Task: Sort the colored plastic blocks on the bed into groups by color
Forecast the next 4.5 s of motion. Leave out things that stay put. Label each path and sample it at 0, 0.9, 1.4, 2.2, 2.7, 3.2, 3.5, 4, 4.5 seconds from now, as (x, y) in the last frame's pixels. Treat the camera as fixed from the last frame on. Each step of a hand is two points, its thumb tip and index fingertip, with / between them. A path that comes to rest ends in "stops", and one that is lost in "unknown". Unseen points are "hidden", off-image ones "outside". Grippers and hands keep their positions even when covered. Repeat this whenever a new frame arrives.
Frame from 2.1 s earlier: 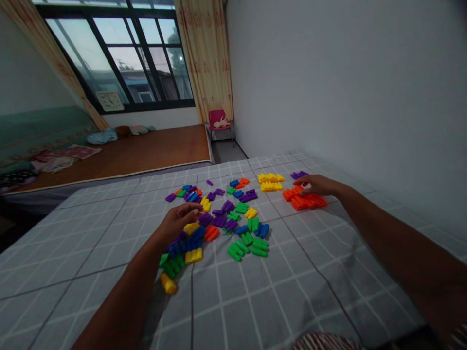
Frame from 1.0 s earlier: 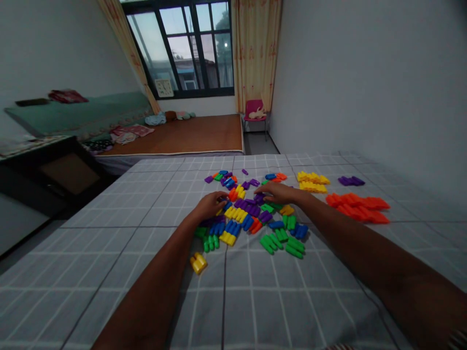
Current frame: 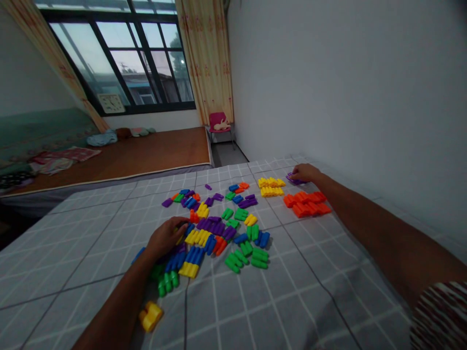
blue plastic block: hidden hidden hidden (190, 206) (190, 206) (199, 208) (220, 207) (242, 206) (242, 218)
left hand: (187, 225)/(190, 222) (187, 225)/(190, 222) (187, 225)/(190, 222) (190, 228)/(194, 223) (171, 226)/(178, 222) (155, 252)/(163, 237) (170, 235)/(177, 227) (203, 229)/(209, 225) (215, 242)/(216, 224)

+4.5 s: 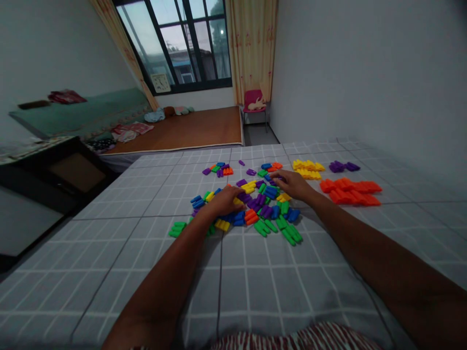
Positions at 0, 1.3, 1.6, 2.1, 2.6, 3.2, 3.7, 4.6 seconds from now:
purple plastic block: hidden (267, 180) (261, 190) (343, 136) (348, 162) stops
left hand: (245, 207)/(246, 194) (244, 198)/(246, 186) (252, 191)/(253, 188) (246, 194)/(247, 192) stops
right hand: (274, 183)/(269, 180) (274, 180)/(274, 177) (266, 187)/(266, 185) (339, 147)/(343, 140) (348, 168)/(349, 161) (349, 160)/(346, 162) (348, 160)/(352, 164) (267, 191)/(264, 188)

